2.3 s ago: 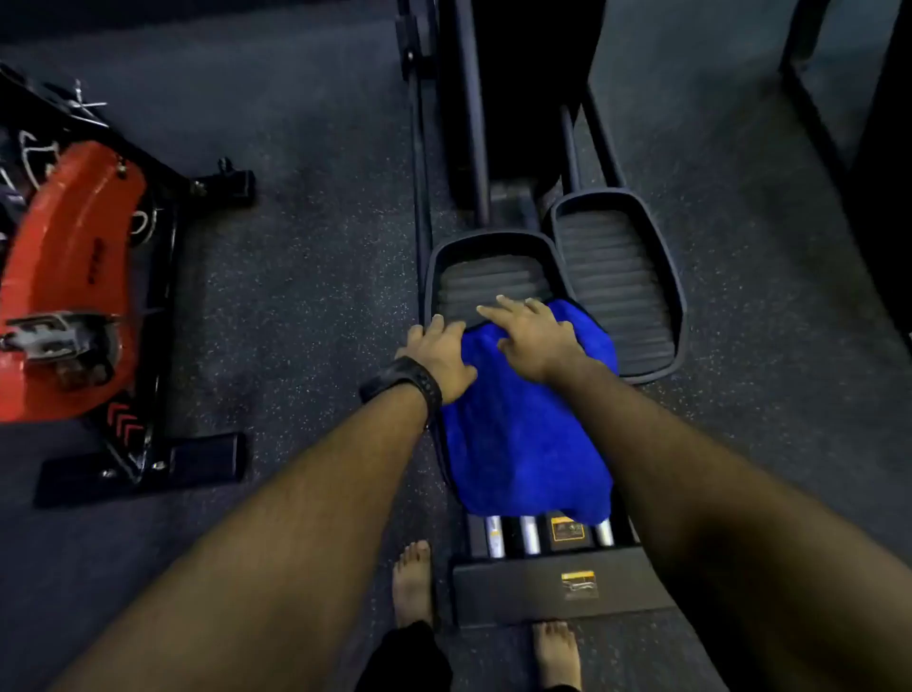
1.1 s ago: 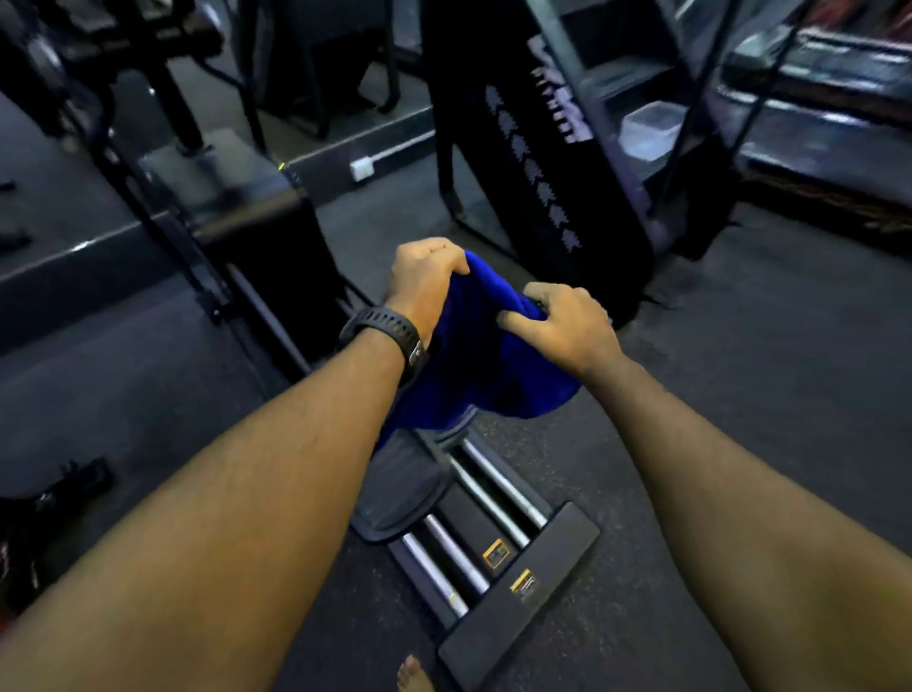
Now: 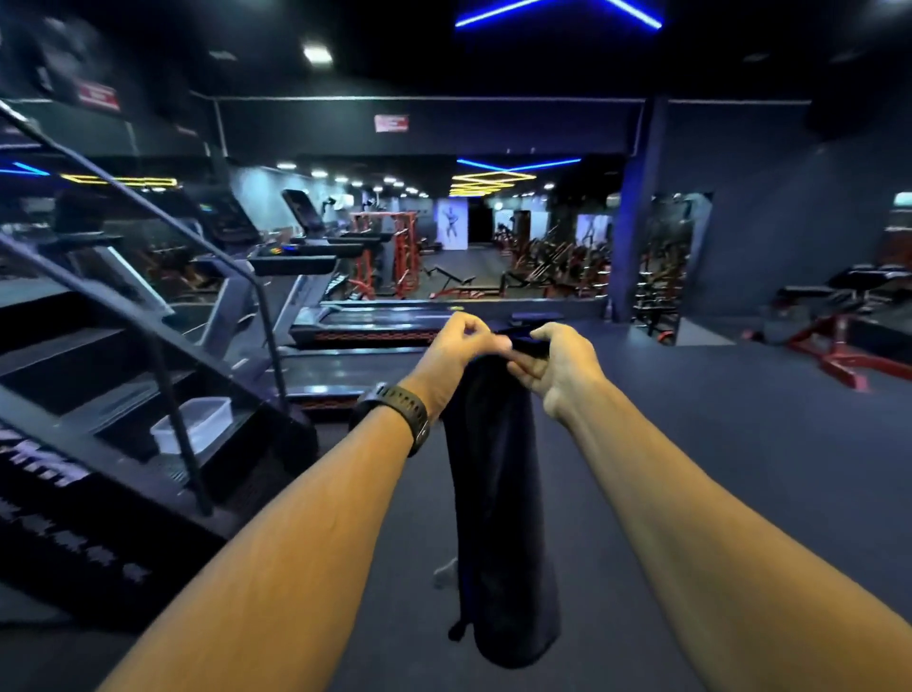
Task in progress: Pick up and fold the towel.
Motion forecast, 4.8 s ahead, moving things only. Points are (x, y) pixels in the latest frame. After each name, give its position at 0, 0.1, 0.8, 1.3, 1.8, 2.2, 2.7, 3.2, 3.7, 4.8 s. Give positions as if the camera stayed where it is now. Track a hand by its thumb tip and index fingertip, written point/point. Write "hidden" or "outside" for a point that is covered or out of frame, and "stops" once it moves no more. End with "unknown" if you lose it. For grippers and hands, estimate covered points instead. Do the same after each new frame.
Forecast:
blue and dark grey towel: (499, 492) (510, 423) (568, 313) (581, 280) (552, 260) (534, 249) (504, 247) (466, 237) (435, 234) (358, 216)
left hand: (509, 345)/(487, 339) (527, 347)/(507, 312) (556, 244)/(563, 234) (574, 252)/(579, 258) (550, 246)/(548, 236) (528, 235)/(519, 229) (496, 237)/(494, 230) (461, 222)/(459, 221) (432, 230)/(429, 226) (355, 216)/(351, 210)
right hand: (531, 346)/(529, 332) (542, 310)/(543, 299) (574, 266)/(570, 274) (586, 238)/(581, 249) (556, 239)/(565, 236) (538, 237)/(542, 230) (507, 237)/(507, 232) (467, 232)/(463, 230) (434, 227)/(432, 227) (361, 216)/(354, 207)

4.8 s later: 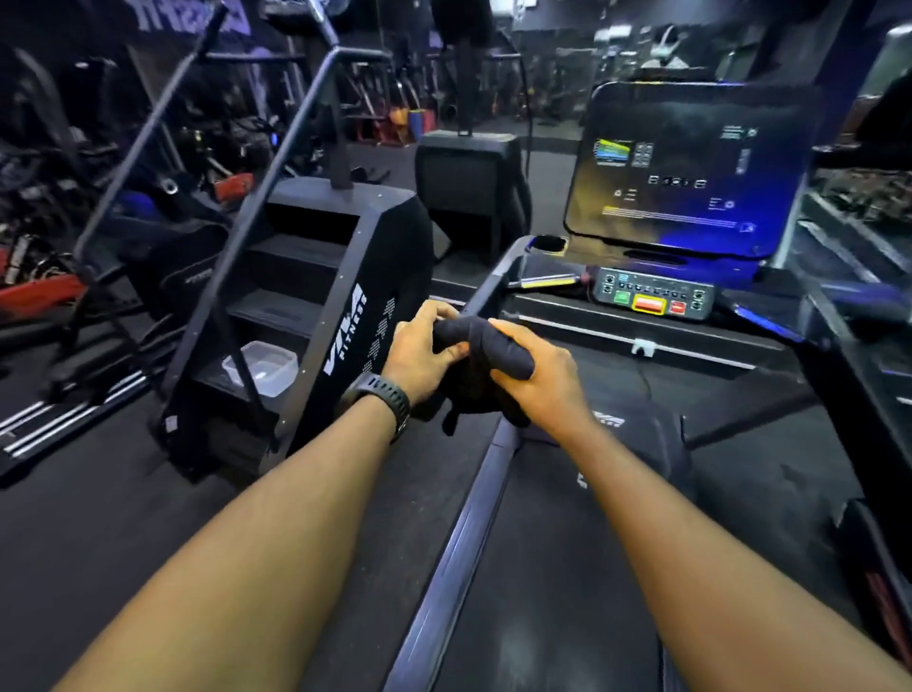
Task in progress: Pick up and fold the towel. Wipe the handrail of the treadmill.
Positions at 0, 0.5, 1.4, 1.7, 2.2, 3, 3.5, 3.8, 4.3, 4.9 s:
blue and dark grey towel: (480, 364) (435, 331) (398, 303) (404, 355) (401, 366) (399, 367) (399, 385) (397, 371) (400, 389) (410, 363)
left hand: (468, 351)/(460, 317) (436, 370)/(395, 349) (421, 382)/(381, 374) (427, 401)/(376, 394) (426, 388)/(381, 385) (419, 391)/(382, 395) (416, 393)/(386, 400) (416, 394)/(387, 402) (419, 397)/(386, 409) (413, 394)/(392, 402)
right hand: (493, 374)/(492, 321) (464, 339)/(441, 318) (418, 329)/(400, 314) (422, 376)/(413, 375) (423, 383)/(397, 380) (408, 383)/(398, 379) (397, 380)/(386, 385) (406, 379)/(392, 383) (396, 384)/(387, 389) (403, 374)/(398, 373)

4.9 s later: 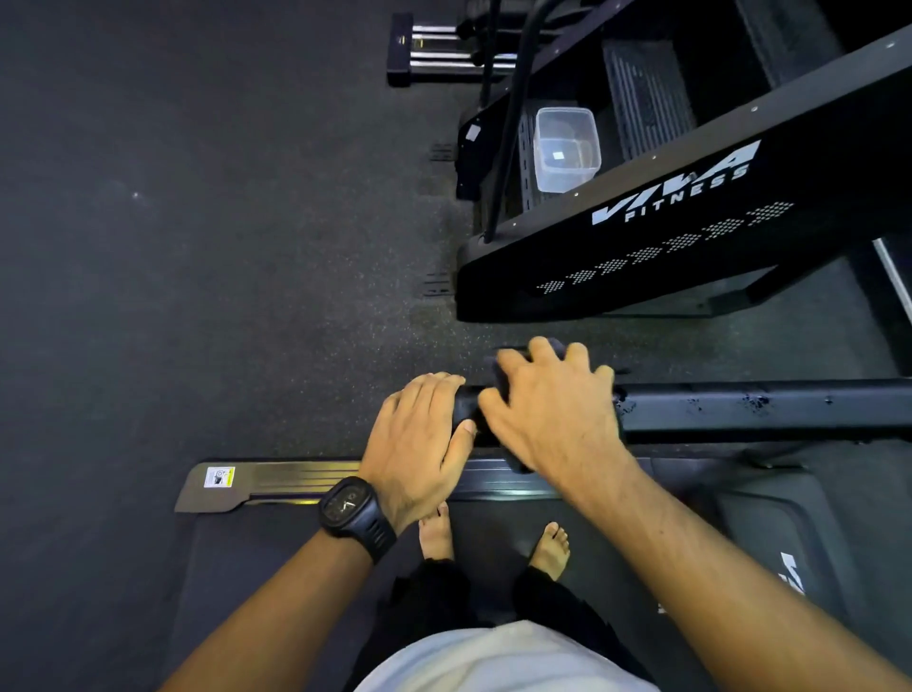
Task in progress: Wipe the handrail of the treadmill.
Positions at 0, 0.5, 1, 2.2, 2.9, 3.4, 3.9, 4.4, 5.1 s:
blue and dark grey towel: (530, 378) (482, 387) (531, 422) (567, 423) (561, 381) (544, 386) (609, 425) (606, 383) (621, 417)
left hand: (467, 422)/(458, 385) (467, 424)/(455, 380) (472, 422)/(461, 382) (495, 413)/(474, 380) (502, 411)/(482, 377) (509, 413)/(490, 379) (515, 412)/(495, 378) (523, 416)/(499, 376) (544, 419)/(517, 378)
right hand: (486, 387)/(508, 366) (465, 392)/(467, 357) (488, 368)/(498, 364) (515, 373)/(522, 368) (527, 386)/(528, 361) (525, 381)/(526, 362) (566, 358)/(577, 363) (566, 377)/(583, 365) (586, 361)/(599, 368)

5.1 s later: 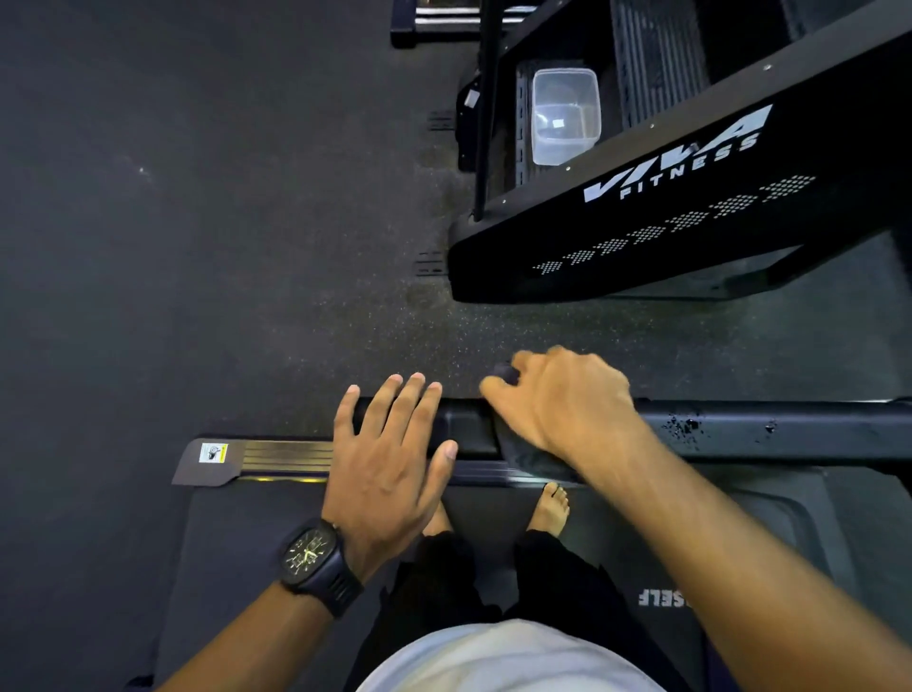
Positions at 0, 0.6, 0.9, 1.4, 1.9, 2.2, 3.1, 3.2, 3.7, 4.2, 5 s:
blue and dark grey towel: (536, 435) (510, 392) (548, 435) (539, 392) (536, 392) (584, 410) (601, 400) (563, 391) (562, 406) (608, 435) (610, 399)
left hand: (445, 436)/(428, 388) (446, 434)/(430, 387) (451, 432)/(434, 387) (468, 434)/(449, 388) (472, 433)/(454, 389) (485, 436)/(466, 388) (507, 429)/(484, 386) (506, 430)/(486, 387) (516, 432)/(496, 388) (534, 429)/(511, 387) (555, 433)/(527, 388)
right hand: (496, 373)/(524, 377) (467, 413)/(487, 371) (513, 378)/(545, 372) (500, 414)/(519, 369) (498, 411)/(515, 372) (548, 396)/(581, 381) (555, 397)/(576, 375) (530, 412)/(539, 368) (535, 393)/(546, 366) (564, 380)/(578, 377) (574, 401)/(581, 368)

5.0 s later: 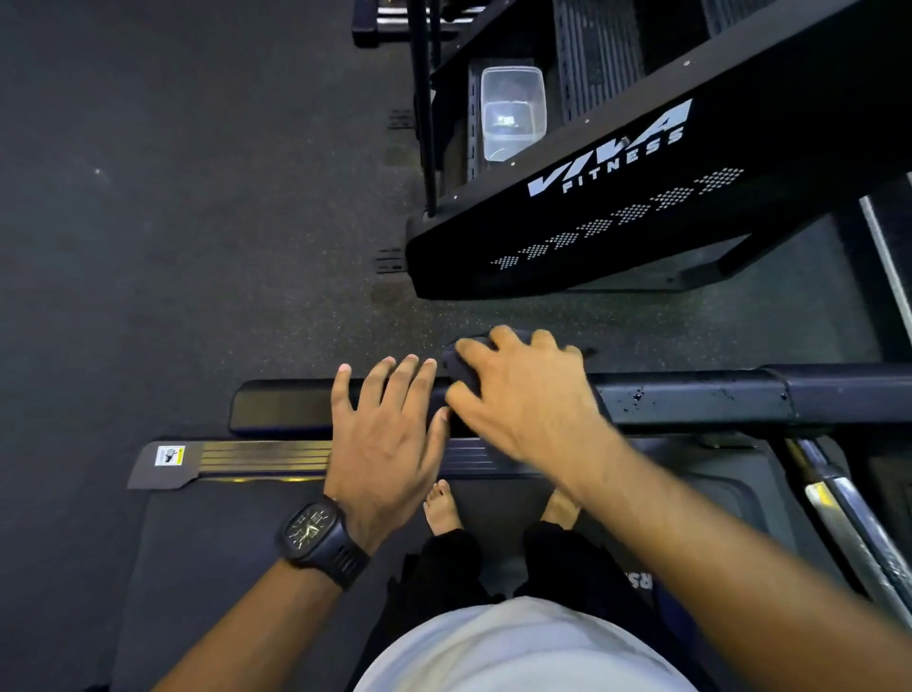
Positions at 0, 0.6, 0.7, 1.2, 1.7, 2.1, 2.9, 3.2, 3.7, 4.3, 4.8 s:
blue and dark grey towel: (493, 374) (559, 411) (556, 399) (562, 370) (558, 370) (589, 367) (617, 398) (604, 408) (635, 410) (663, 398) (684, 368)
left hand: (440, 408)/(422, 367) (452, 408)/(433, 368) (455, 408)/(435, 368) (472, 408)/(452, 368) (489, 405)/(468, 368) (499, 403)/(477, 366) (531, 407)/(507, 368) (535, 407)/(513, 367) (556, 406)/(533, 365) (576, 407)/(548, 367) (594, 405)/(565, 366)
right hand: (453, 376)/(471, 346) (510, 346)/(541, 351) (508, 365)/(541, 351) (514, 380)/(537, 348) (523, 378)/(543, 352) (550, 377)/(574, 353) (586, 349)/(613, 353) (563, 358)/(575, 351) (590, 350)/(604, 349) (636, 348)/(658, 349) (643, 362)/(669, 352)

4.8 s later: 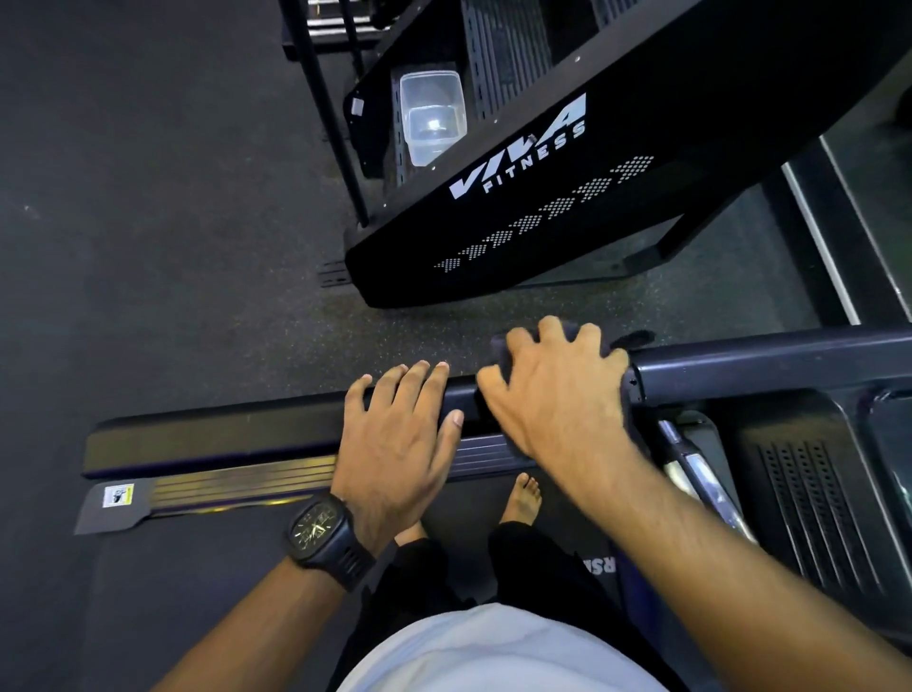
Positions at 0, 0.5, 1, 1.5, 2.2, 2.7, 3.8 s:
blue and dark grey towel: (539, 364) (541, 356) (531, 360) (537, 374) (605, 356) (586, 354) (634, 379)
left hand: (451, 410)/(433, 372) (458, 409)/(439, 372) (474, 407)/(455, 368) (487, 406)/(467, 369) (503, 403)/(481, 366) (511, 401)/(489, 365) (541, 399)/(518, 360)
right hand: (494, 363)/(530, 349) (496, 373)/(524, 356) (496, 373)/(515, 345) (509, 361)/(526, 341) (562, 351)/(591, 339) (542, 359)/(570, 350) (604, 331)/(631, 330)

